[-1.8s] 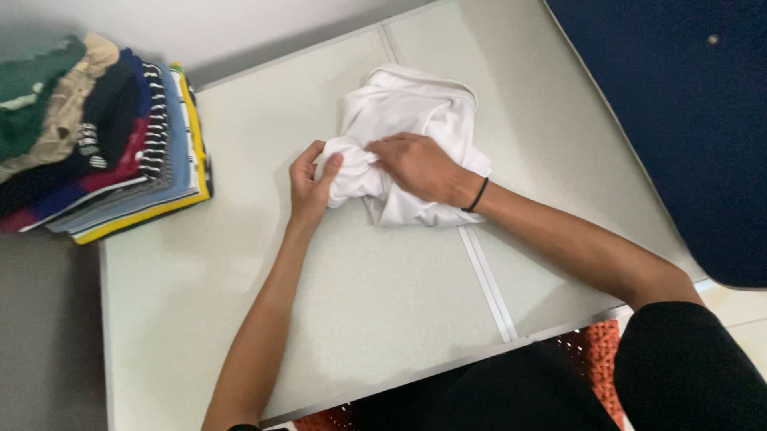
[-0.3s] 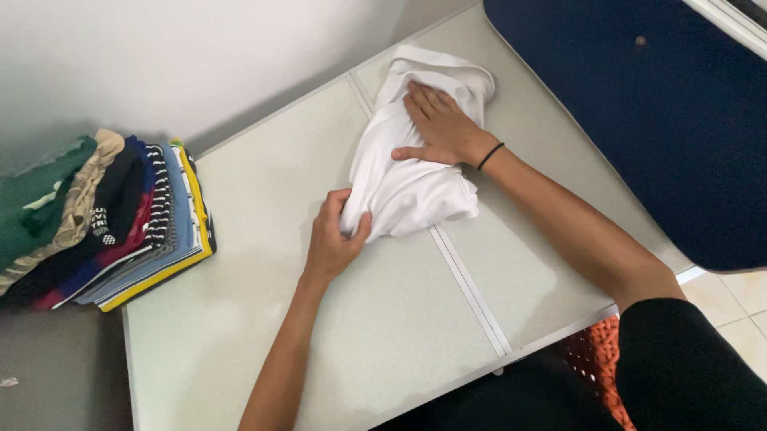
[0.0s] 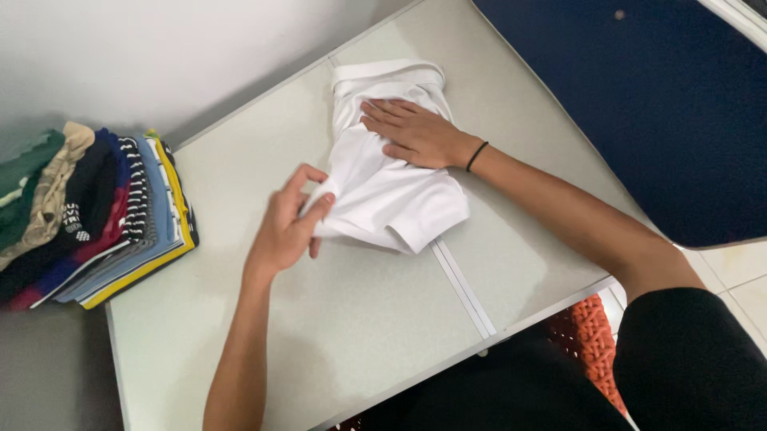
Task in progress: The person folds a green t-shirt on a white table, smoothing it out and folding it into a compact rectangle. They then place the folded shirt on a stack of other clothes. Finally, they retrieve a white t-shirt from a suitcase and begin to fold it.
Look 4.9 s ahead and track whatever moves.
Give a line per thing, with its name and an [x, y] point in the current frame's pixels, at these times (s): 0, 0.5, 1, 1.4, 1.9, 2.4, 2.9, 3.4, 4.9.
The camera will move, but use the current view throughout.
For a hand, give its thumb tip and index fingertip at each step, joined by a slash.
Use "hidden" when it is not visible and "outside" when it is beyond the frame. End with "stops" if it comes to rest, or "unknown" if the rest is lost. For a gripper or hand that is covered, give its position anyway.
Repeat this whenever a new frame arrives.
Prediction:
white t-shirt: [393, 170] [378, 158] [374, 151] [374, 144] [372, 136] [356, 151] [338, 161] [341, 147] [348, 149]
left hand: [327, 195]/[321, 185] [308, 187]/[275, 170] [292, 178]/[271, 165] [307, 188]/[290, 182] [299, 182]/[283, 171] [276, 203]/[228, 158] [237, 187]/[238, 165] [308, 211]/[296, 208] [291, 184]/[281, 171]
right hand: [383, 150]/[366, 113] [376, 140]/[394, 88] [380, 139]/[395, 82] [383, 133]/[387, 82] [384, 133]/[382, 77] [400, 154]/[376, 86] [364, 173]/[345, 128] [364, 141]/[384, 95] [392, 67]/[388, 50]

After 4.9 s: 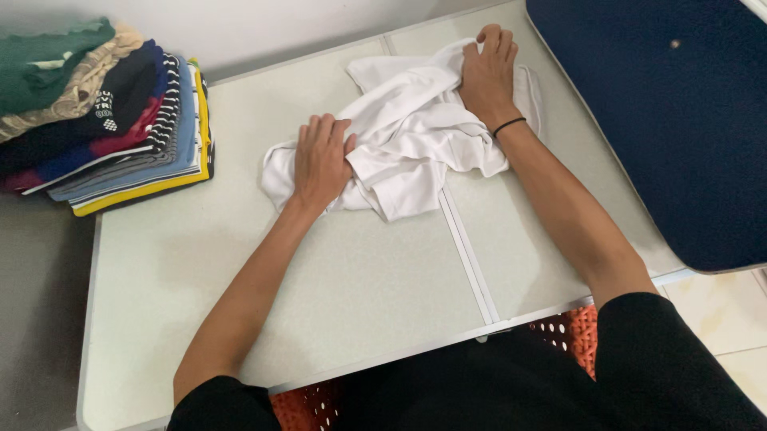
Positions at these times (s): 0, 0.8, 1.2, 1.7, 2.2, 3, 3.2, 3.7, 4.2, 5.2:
white t-shirt: [410, 128] [402, 162] [427, 110] [413, 128] [437, 96] [411, 109] [420, 113] [416, 149] [433, 139] [402, 150]
left hand: [354, 142]/[350, 127] [369, 122]/[347, 80] [393, 123]/[388, 81] [364, 110]/[339, 71] [300, 111]/[283, 82] [326, 146]/[308, 133] [328, 155]/[316, 135] [315, 149]/[313, 137] [355, 230]/[365, 219] [270, 116]/[244, 79]
right hand: [466, 69]/[466, 54] [402, 181]/[404, 128] [431, 100]/[452, 46] [434, 151]/[424, 92] [470, 104]/[484, 48] [409, 94]/[415, 101] [416, 71]/[422, 90] [419, 107]/[428, 101] [438, 117]/[453, 75] [411, 46]/[451, 26]

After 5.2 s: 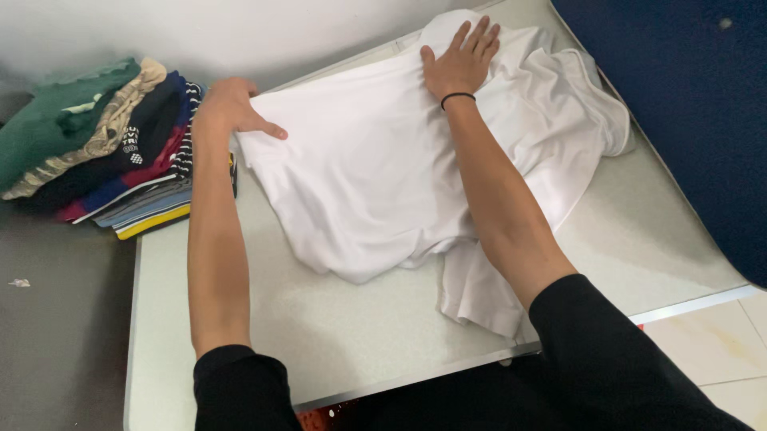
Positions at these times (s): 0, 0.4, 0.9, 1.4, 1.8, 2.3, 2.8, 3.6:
white t-shirt: [419, 162] [427, 166] [440, 179] [461, 164] [456, 179] [482, 171] [492, 169] [481, 167]
left hand: [280, 137]/[254, 102] [358, 115]/[353, 102] [376, 136]/[328, 111] [361, 71]/[331, 53] [407, 64]/[385, 50] [433, 77]/[411, 52] [433, 77]/[411, 52] [425, 75]/[403, 48]
right hand: [425, 50]/[469, 22] [452, 55]/[473, 29] [433, 67]/[462, 25] [438, 71]/[460, 48] [384, 70]/[385, 62] [356, 209]/[347, 198] [368, 199]/[366, 198] [356, 224]/[350, 214]

